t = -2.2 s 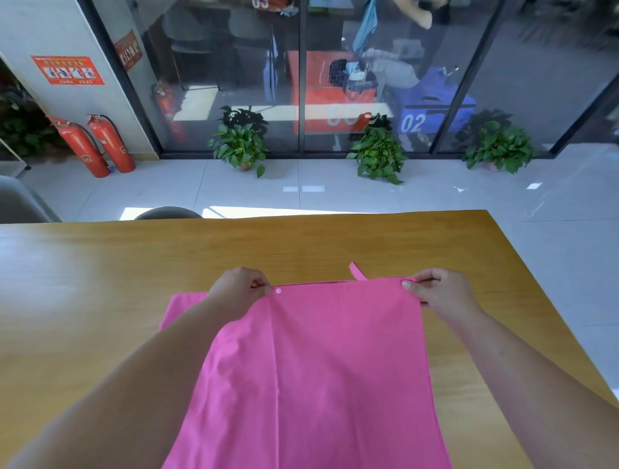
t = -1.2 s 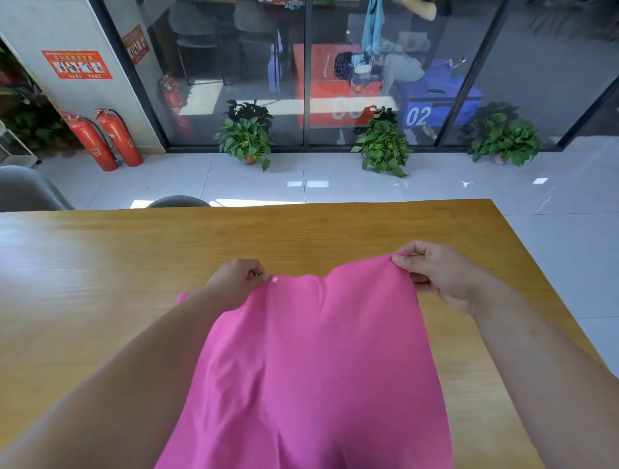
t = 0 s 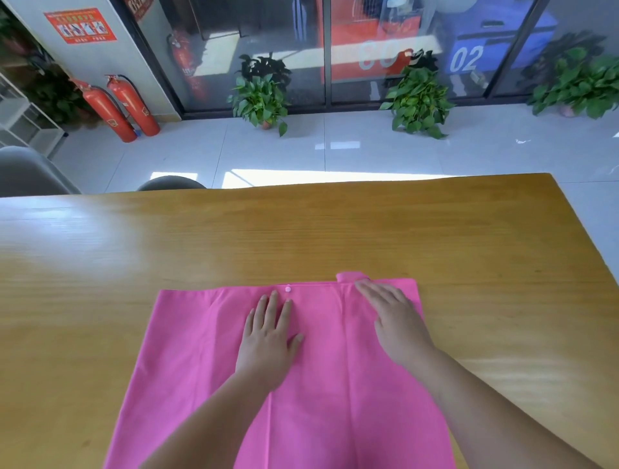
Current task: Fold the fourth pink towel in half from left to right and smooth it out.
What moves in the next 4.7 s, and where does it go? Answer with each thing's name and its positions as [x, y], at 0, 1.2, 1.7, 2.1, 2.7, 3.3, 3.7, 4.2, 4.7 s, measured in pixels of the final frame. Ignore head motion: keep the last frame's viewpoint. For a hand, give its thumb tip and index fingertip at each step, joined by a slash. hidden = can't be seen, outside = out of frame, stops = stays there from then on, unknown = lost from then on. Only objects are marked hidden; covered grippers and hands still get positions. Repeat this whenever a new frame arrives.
pink towel with hanging loop: [280, 416] [280, 416] [268, 413] [231, 404] [212, 398] [232, 406] [216, 404] [269, 401] [269, 401]
left hand: [299, 332]/[285, 300] [206, 311]/[206, 288] [182, 294]/[182, 293] [156, 275]/[127, 286] [136, 285]/[141, 281] [157, 306]/[163, 302] [142, 288]/[146, 292] [183, 319]/[179, 293] [213, 305]/[198, 277]
right hand: [385, 318]/[360, 284] [275, 313]/[295, 283] [273, 313]/[292, 283] [271, 313]/[289, 282] [272, 312]/[288, 283] [272, 313]/[290, 283] [272, 311]/[289, 282] [274, 312]/[292, 282] [280, 288]/[291, 259]

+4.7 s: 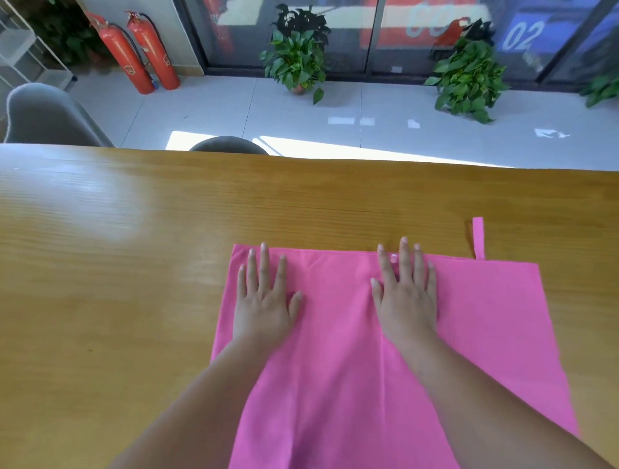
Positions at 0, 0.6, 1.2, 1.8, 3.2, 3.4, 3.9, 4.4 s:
pink towel with hanging loop: [385, 406] [386, 399] [384, 403] [387, 382] [382, 321] [384, 322] [381, 336] [381, 336]
left hand: [297, 291]/[278, 258] [290, 264]/[266, 232] [275, 311]/[253, 274] [303, 348]/[286, 307] [333, 363]/[314, 320] [275, 390]/[259, 344] outside/[278, 417] outside/[261, 427]
right hand: [376, 279]/[389, 247] [435, 265]/[452, 240] [467, 315]/[486, 288] [434, 358]/[446, 321] [383, 372]/[392, 330] [448, 401]/[458, 359] outside/[359, 418] outside/[393, 450]

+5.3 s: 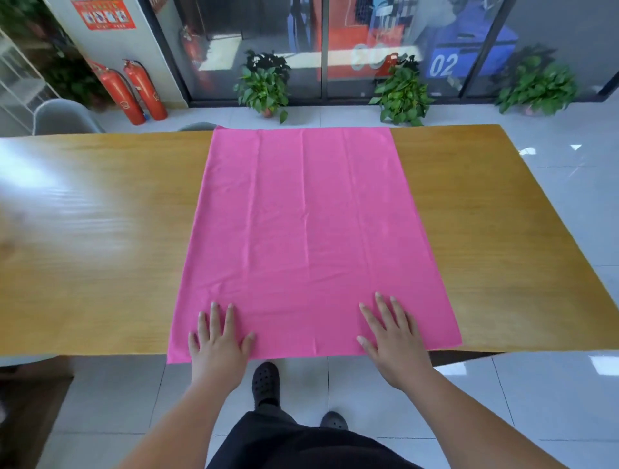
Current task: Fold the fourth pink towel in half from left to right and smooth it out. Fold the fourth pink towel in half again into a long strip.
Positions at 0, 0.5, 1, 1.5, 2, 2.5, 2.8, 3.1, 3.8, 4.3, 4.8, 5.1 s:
pink towel with hanging loop: [307, 230] [307, 230] [307, 230] [307, 230] [307, 230] [307, 230] [303, 233] [300, 238] [256, 240] [275, 226] [297, 229] [315, 229]
left hand: [251, 330]/[229, 303] [209, 341]/[195, 319] [199, 281]/[195, 251] [186, 244]/[194, 222] [192, 225]/[198, 199] [192, 222]/[201, 200] [196, 212]/[199, 196] [205, 198]/[207, 181] [153, 182]/[161, 180] [174, 136]/[191, 139] [259, 138]/[256, 122] [309, 136]/[297, 117]
right hand: [361, 335]/[365, 301] [351, 316]/[362, 307] [289, 301]/[296, 272] [200, 282]/[224, 261] [167, 282]/[189, 253] [183, 291]/[194, 268] [188, 283]/[191, 262] [186, 273]/[189, 253] [66, 257]/[137, 246] [109, 235]/[180, 221] [186, 222]/[258, 211] [251, 215]/[311, 203]

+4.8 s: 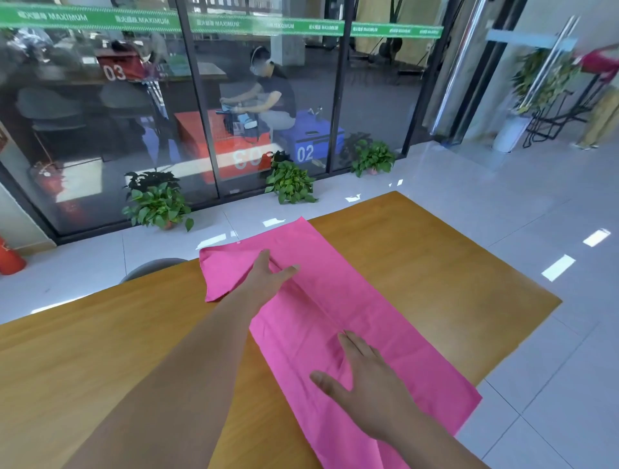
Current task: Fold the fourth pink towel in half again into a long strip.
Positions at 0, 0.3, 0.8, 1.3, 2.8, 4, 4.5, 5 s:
pink towel with hanging loop: [329, 329] [342, 320] [348, 322] [338, 335] [354, 331] [356, 329] [357, 327] [364, 342]
left hand: [299, 261]/[269, 246] [334, 244]/[301, 231] [371, 271]/[346, 253] [393, 364]/[377, 356] outside/[388, 459] outside outside outside
right hand: [315, 373]/[343, 327] [369, 334]/[379, 300] [413, 306]/[405, 307] [432, 337]/[422, 330] [466, 367]/[455, 354] [474, 391]/[487, 392] [477, 395]/[464, 377] [482, 402]/[462, 385]

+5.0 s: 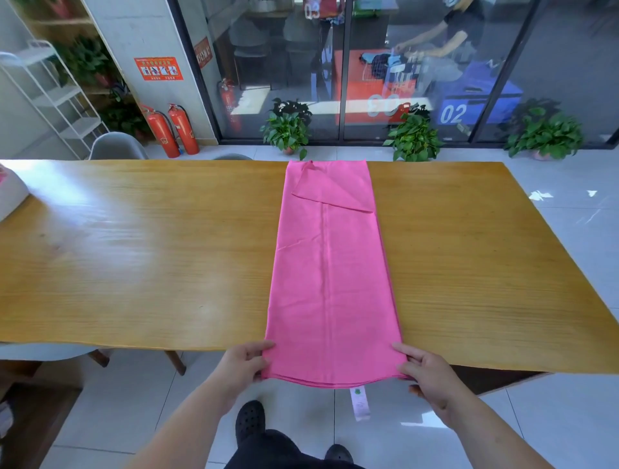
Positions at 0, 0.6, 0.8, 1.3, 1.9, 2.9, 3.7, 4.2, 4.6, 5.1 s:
pink towel with hanging loop: [329, 266] [329, 267] [326, 259] [325, 298] [324, 298] [324, 298] [324, 298] [326, 294] [330, 292] [329, 288]
left hand: [266, 364]/[273, 348] [260, 377]/[267, 352] [245, 327]/[251, 300] [243, 423]/[255, 398] [255, 391]/[264, 361] [302, 344]/[295, 306] [286, 297]/[284, 267] [288, 285]/[286, 262] [298, 263]/[295, 243] [324, 245]/[317, 228]
right hand: [399, 369]/[391, 346] [401, 377]/[393, 352] [408, 337]/[405, 310] [405, 431]/[399, 401] [389, 395]/[377, 367] [338, 338]/[345, 312] [313, 289]/[318, 267] [327, 255]/[338, 244] [368, 229]/[368, 228] [353, 233]/[364, 217]

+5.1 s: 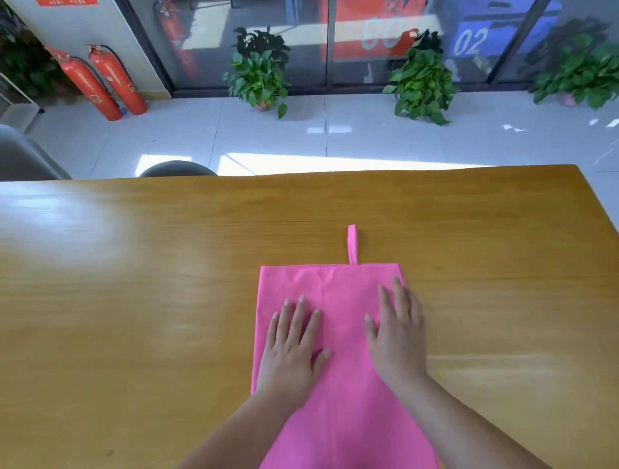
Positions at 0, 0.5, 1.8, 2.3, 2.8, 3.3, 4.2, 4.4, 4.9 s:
pink towel with hanging loop: [336, 401] [336, 401] [341, 388] [341, 384] [338, 389] [338, 389] [339, 391] [339, 387] [339, 367]
left hand: [326, 346]/[314, 310] [287, 292]/[275, 265] [263, 261]/[258, 269] [266, 258]/[262, 266] [310, 316]/[300, 285] [313, 321]/[296, 283] [306, 330]/[291, 291] [315, 330]/[301, 293] [296, 335]/[280, 298]
right hand: [369, 318]/[384, 288] [386, 281]/[400, 260] [409, 250]/[409, 239] [404, 249]/[406, 244] [372, 299]/[357, 267] [348, 314]/[354, 279] [349, 322]/[357, 288] [333, 328]/[341, 295] [359, 339]/[369, 305]

